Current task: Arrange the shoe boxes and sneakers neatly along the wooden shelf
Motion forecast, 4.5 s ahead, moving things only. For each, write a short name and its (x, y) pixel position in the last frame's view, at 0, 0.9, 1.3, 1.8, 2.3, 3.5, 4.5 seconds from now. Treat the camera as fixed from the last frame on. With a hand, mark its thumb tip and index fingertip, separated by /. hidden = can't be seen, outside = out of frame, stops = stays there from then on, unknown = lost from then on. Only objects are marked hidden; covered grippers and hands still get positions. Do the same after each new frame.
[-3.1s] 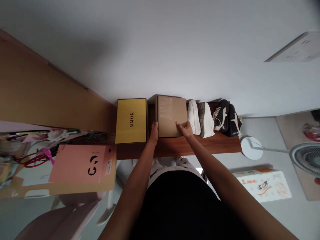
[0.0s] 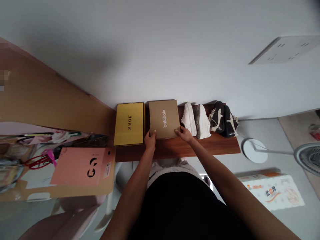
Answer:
left hand: (155, 131)/(152, 129) (154, 130)/(150, 128) (186, 134)/(182, 129) (191, 131)/(186, 130) unknown
right hand: (174, 131)/(175, 127) (175, 130)/(177, 126) (208, 132)/(208, 132) (201, 134)/(203, 135) (202, 131)/(202, 132) (197, 131)/(197, 131) (227, 133)/(229, 133)

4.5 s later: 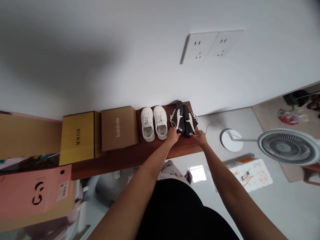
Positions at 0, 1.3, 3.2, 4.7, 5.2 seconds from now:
black sneaker: (190, 121) (188, 114) (188, 117) stops
right hand: (190, 134)/(193, 133) (186, 129)/(189, 129) (114, 156)/(131, 148) (156, 141)/(158, 134) (167, 131)/(166, 134)

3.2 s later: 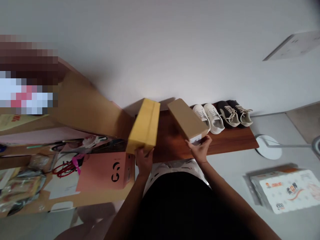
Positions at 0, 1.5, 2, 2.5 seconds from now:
brown shoe box: (188, 121) (180, 118) stops
right hand: (187, 139)/(200, 134) (215, 131)/(213, 126) (225, 122)/(221, 127) (229, 127)/(227, 128)

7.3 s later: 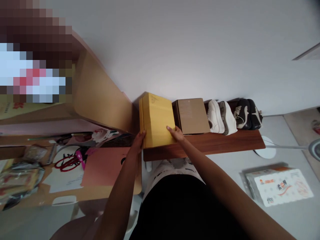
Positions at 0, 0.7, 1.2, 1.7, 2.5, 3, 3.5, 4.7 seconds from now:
yellow shoe box: (157, 120) (154, 120) (158, 121) (163, 120) (159, 120) stops
left hand: (146, 131)/(147, 130) (154, 131)/(150, 129) (156, 132)/(151, 127) (153, 132)/(156, 133) (149, 134)/(145, 130) (149, 133)/(145, 130) (149, 132)/(143, 128) (184, 121)/(181, 122)
right hand: (167, 127)/(169, 127) (158, 135)/(161, 125) (162, 134)/(165, 125) (172, 133)/(172, 124) (168, 132)/(168, 129) (167, 132)/(167, 129) (181, 130)/(180, 127) unknown

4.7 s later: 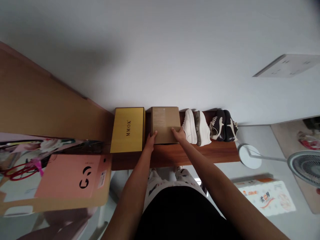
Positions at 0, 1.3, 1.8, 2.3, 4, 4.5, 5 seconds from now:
left hand: (157, 131)/(156, 130) (158, 140)/(153, 132) unknown

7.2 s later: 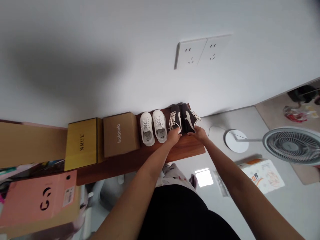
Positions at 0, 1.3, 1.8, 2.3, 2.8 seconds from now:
yellow shoe box: (82, 143) (82, 143) (82, 143) (82, 145) (54, 152)
left hand: (180, 136)/(179, 133) (180, 132)/(181, 132) (153, 149)/(154, 152) (79, 165)/(82, 165) (69, 178)/(62, 179)
right hand: (188, 134)/(192, 133) (186, 131)/(186, 129) (164, 145)/(164, 143) (125, 149)/(126, 152) (115, 162)/(129, 155)

